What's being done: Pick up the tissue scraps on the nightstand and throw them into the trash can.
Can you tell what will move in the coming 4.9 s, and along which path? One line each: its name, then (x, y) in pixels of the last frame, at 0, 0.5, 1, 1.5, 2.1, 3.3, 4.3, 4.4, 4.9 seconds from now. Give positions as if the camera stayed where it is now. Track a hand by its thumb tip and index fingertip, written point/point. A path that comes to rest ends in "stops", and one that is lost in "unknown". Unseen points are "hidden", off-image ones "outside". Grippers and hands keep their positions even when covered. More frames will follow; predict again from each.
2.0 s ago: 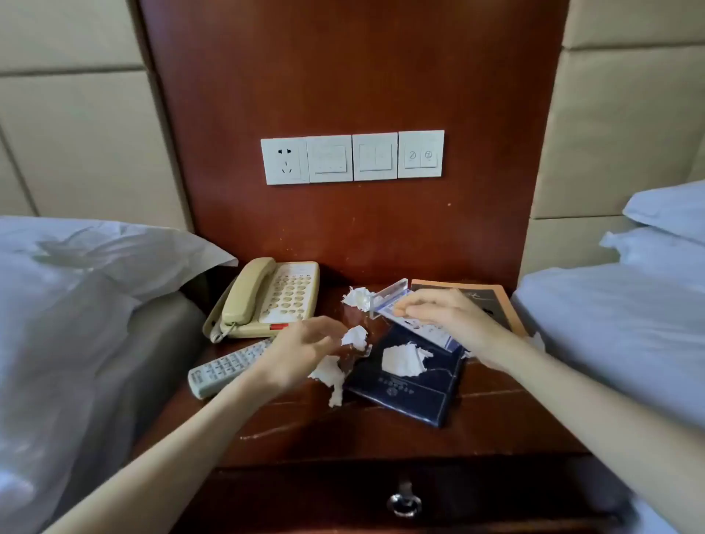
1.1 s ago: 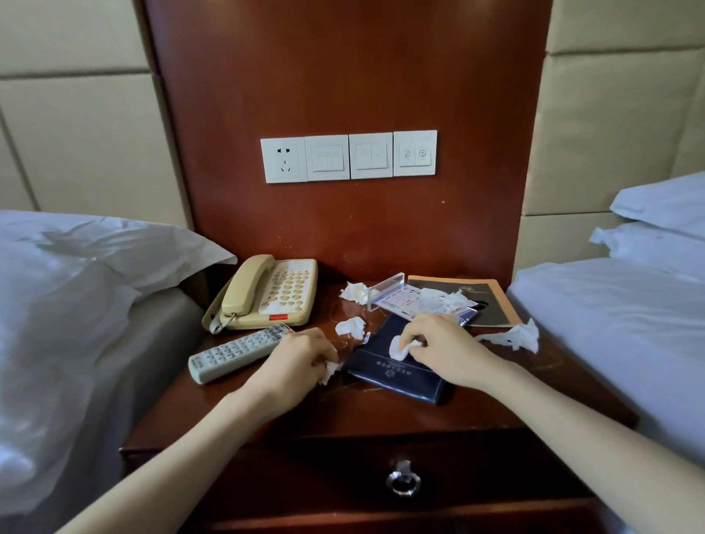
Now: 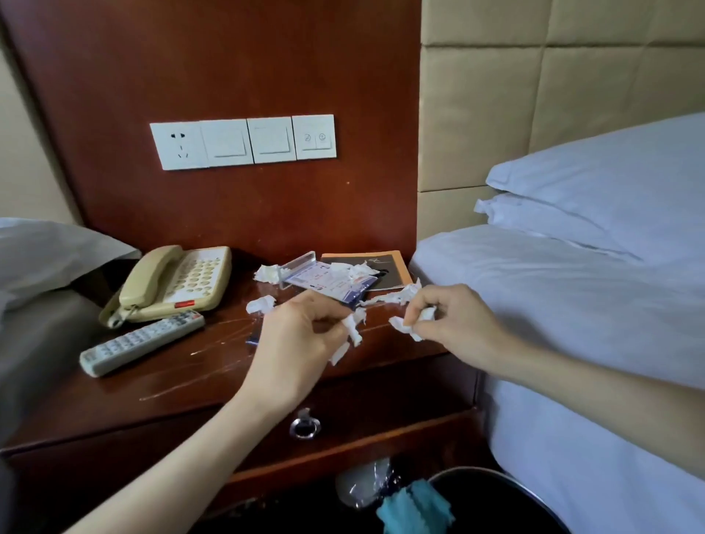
white tissue scrap: (348, 333) (449, 489) outside outside hidden hidden hidden hidden hidden
white tissue scrap: (410, 324) (478, 472) outside outside hidden hidden hidden hidden hidden
white tissue scrap: (261, 305) (261, 305) (261, 305) (261, 305) (261, 305) (273, 310) (325, 281) (352, 295) (477, 456)
long white tissue scrap: (399, 295) (399, 295) (399, 295) (399, 295) (399, 295) (374, 308) (410, 307) (433, 326) (524, 478)
left hand: (347, 323)/(359, 319) (435, 472)/(452, 487) outside (441, 475)/(454, 465) (308, 318)/(317, 307) (258, 310)/(270, 307) (315, 281)/(321, 280) (349, 294)/(354, 296) (467, 460)/(473, 460)
right hand: (411, 331)/(402, 326) (479, 467)/(460, 449) (524, 525)/(497, 507) (495, 488)/(486, 482) (416, 300)/(409, 303) (388, 300)/(388, 301) (417, 278)/(417, 291) (445, 300)/(438, 309) (517, 443)/(530, 463)

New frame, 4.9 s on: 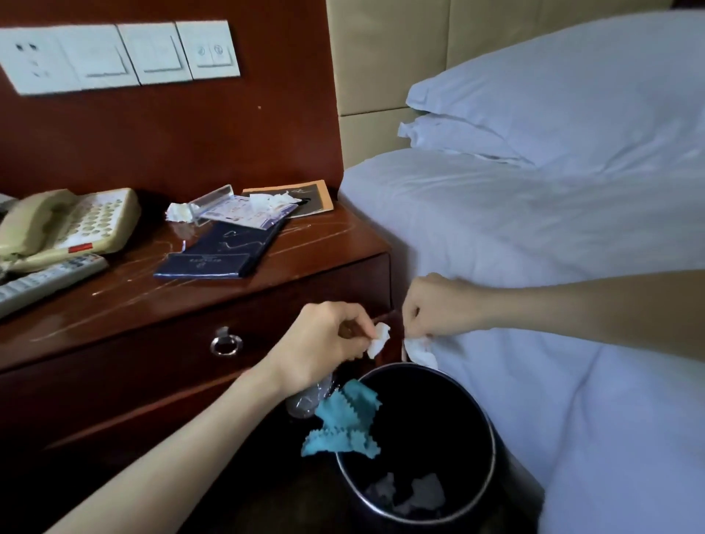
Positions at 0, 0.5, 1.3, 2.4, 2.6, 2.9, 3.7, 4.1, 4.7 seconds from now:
long white tissue scrap: (420, 352) (404, 437) hidden hidden hidden hidden hidden hidden hidden
white tissue scrap: (181, 212) (181, 212) (181, 212) (192, 213) (193, 213) (181, 211) (207, 205) (281, 278) (360, 370)
white tissue scrap: (274, 200) (274, 200) (274, 200) (252, 198) (252, 193) (253, 188) (293, 195) (342, 258) (394, 352)
left hand: (369, 344)/(373, 342) (378, 417)/(378, 410) (267, 251)/(275, 248) (192, 214)/(197, 215) (190, 214)/(188, 218) (172, 211)/(175, 214) (210, 204)/(208, 203) (270, 280)/(269, 280) (350, 363)/(348, 366)
right hand: (415, 327)/(425, 340) (425, 359)/(409, 370) (318, 228)/(315, 231) (267, 195)/(252, 198) (266, 191)/(260, 200) (265, 182)/(262, 195) (294, 181)/(275, 181) (341, 249)/(323, 251) (405, 340)/(390, 348)

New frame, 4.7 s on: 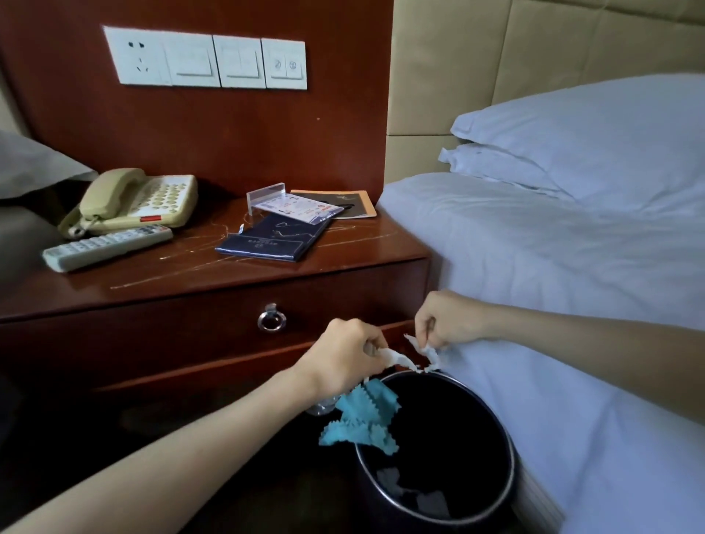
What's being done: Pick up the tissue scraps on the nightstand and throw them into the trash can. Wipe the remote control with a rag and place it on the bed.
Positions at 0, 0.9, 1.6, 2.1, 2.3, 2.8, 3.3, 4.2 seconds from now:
small blue-white paper scrap: (241, 229) (241, 229) (241, 229) (241, 229) (230, 243) (239, 217) (303, 288) hidden
light gray remote control: (108, 247) (108, 247) (108, 247) (131, 240) (130, 243) (133, 241) (191, 237) (196, 237)
left hand: (388, 351)/(385, 355) (363, 300)/(372, 295) (207, 208)/(216, 200) (133, 246)/(128, 225) (128, 251)/(127, 226) (135, 252)/(133, 226) (193, 245)/(189, 221) (196, 248)/(192, 226)
right hand: (439, 342)/(422, 348) (399, 275)/(394, 277) (289, 204)/(282, 199) (237, 227)/(231, 226) (242, 227)/(231, 238) (250, 204)/(238, 210) (301, 278)/(293, 280) (421, 403)/(409, 401)

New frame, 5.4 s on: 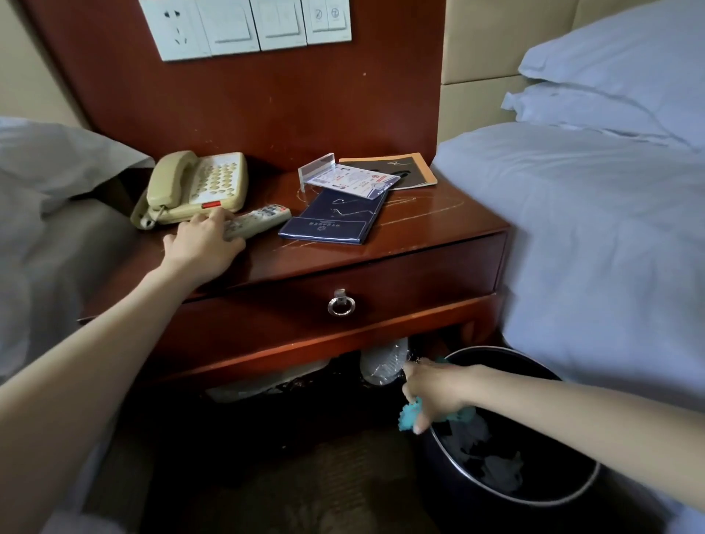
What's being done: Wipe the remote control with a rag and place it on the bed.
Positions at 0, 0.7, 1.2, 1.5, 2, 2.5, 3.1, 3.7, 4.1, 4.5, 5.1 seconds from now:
light gray remote control: (242, 226) (237, 218) (232, 164) (228, 96) (230, 101) (232, 106) (269, 115) (270, 82) (262, 82) (217, 72) (230, 100)
teal rag: (424, 414) (371, 338) (337, 154) (240, 143) (225, 139) (273, 112) (306, 134) (287, 148) (300, 119) (269, 142) (287, 146)
left hand: (241, 239)/(227, 216) (241, 228)/(219, 210) (220, 173)/(247, 179) (240, 151)/(268, 130) unknown
right hand: (417, 427)/(429, 406) (371, 303)/(354, 302) (347, 137)/(337, 136) (238, 157)/(220, 141) (229, 151)/(207, 125) (267, 107)/(262, 93) (308, 129)/(300, 117) (288, 112)/(278, 108) (288, 90)/(276, 83) (263, 139)/(237, 104) (282, 136)/(261, 134)

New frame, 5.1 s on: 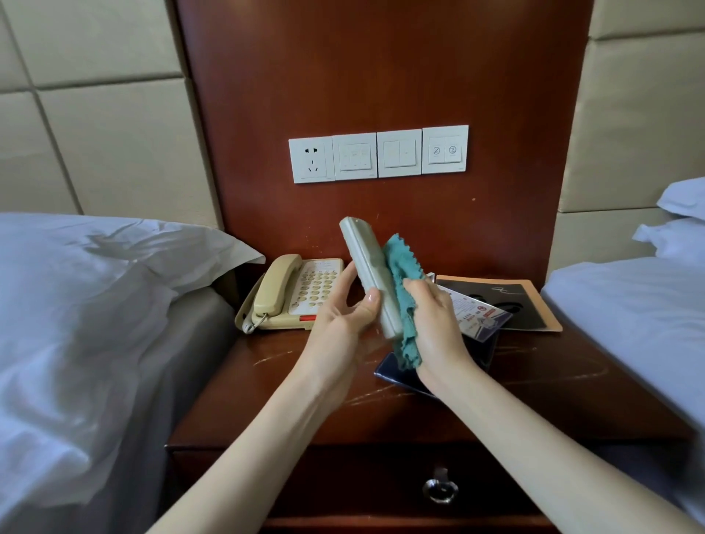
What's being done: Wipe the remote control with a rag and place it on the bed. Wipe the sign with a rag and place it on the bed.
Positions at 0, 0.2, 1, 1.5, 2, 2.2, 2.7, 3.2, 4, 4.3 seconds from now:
light gray remote control: (371, 277) (362, 258) (394, 305) (361, 294) (294, 281) (256, 281) outside outside outside hidden
teal rag: (405, 295) (402, 301) (396, 257) (383, 286) (364, 321) (341, 311) (181, 318) (104, 339) (357, 301) (484, 302)
left hand: (382, 292)/(379, 255) (376, 280)/(363, 244) (417, 329)/(415, 305) (386, 320)/(385, 302) (305, 275)/(323, 280) (276, 279)/(287, 289) outside outside (226, 330)/(236, 316) (357, 327)/(360, 308)
right hand: (400, 281)/(383, 284) (398, 279)/(380, 279) (398, 234)/(381, 235) (374, 275)/(360, 256) (358, 296)/(342, 277) (340, 288)/(330, 265) (173, 288)/(175, 267) (101, 307)/(89, 288) (359, 272)/(343, 271) (483, 269)/(470, 268)

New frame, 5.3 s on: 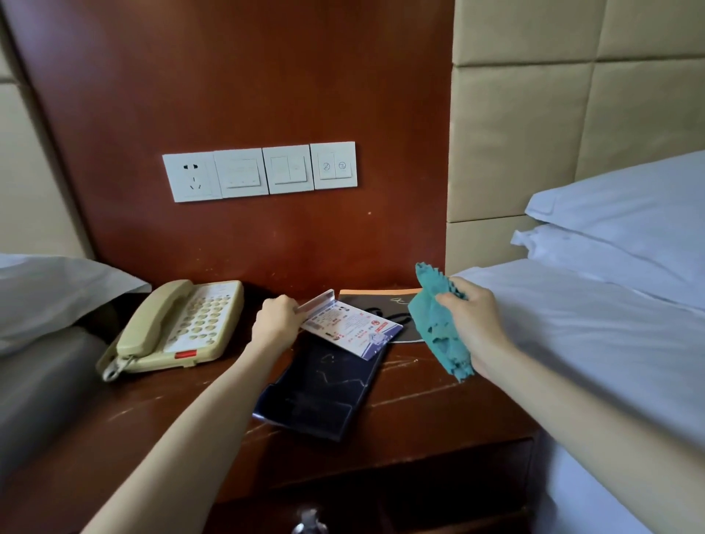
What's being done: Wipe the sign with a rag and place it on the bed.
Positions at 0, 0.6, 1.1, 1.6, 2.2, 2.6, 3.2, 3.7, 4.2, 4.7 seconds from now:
teal rag: (439, 322) (326, 287) (312, 269) (259, 331) (245, 360) (313, 327) (295, 326) (243, 305) (178, 364) (230, 309)
clear acrylic sign: (348, 325) (377, 299) (298, 335) (249, 316) (262, 319) (252, 350) (221, 317) (188, 294) (145, 286) (191, 345)
left hand: (305, 311)/(300, 322) (301, 268)/(296, 284) (256, 277)/(251, 287) (211, 290)/(213, 290) (209, 293)/(209, 291) (211, 278)/(213, 277) (162, 268)/(164, 267) (117, 267)/(187, 271) (101, 259)/(171, 268) (129, 268)/(183, 265)
right hand: (439, 297)/(436, 301) (318, 288)/(317, 252) (303, 268)/(314, 281) (258, 344)/(248, 288) (259, 385)/(219, 332) (290, 308)/(285, 313) (266, 327)/(259, 309) (271, 329)/(243, 294) (165, 353)/(132, 294) (221, 315)/(191, 321)

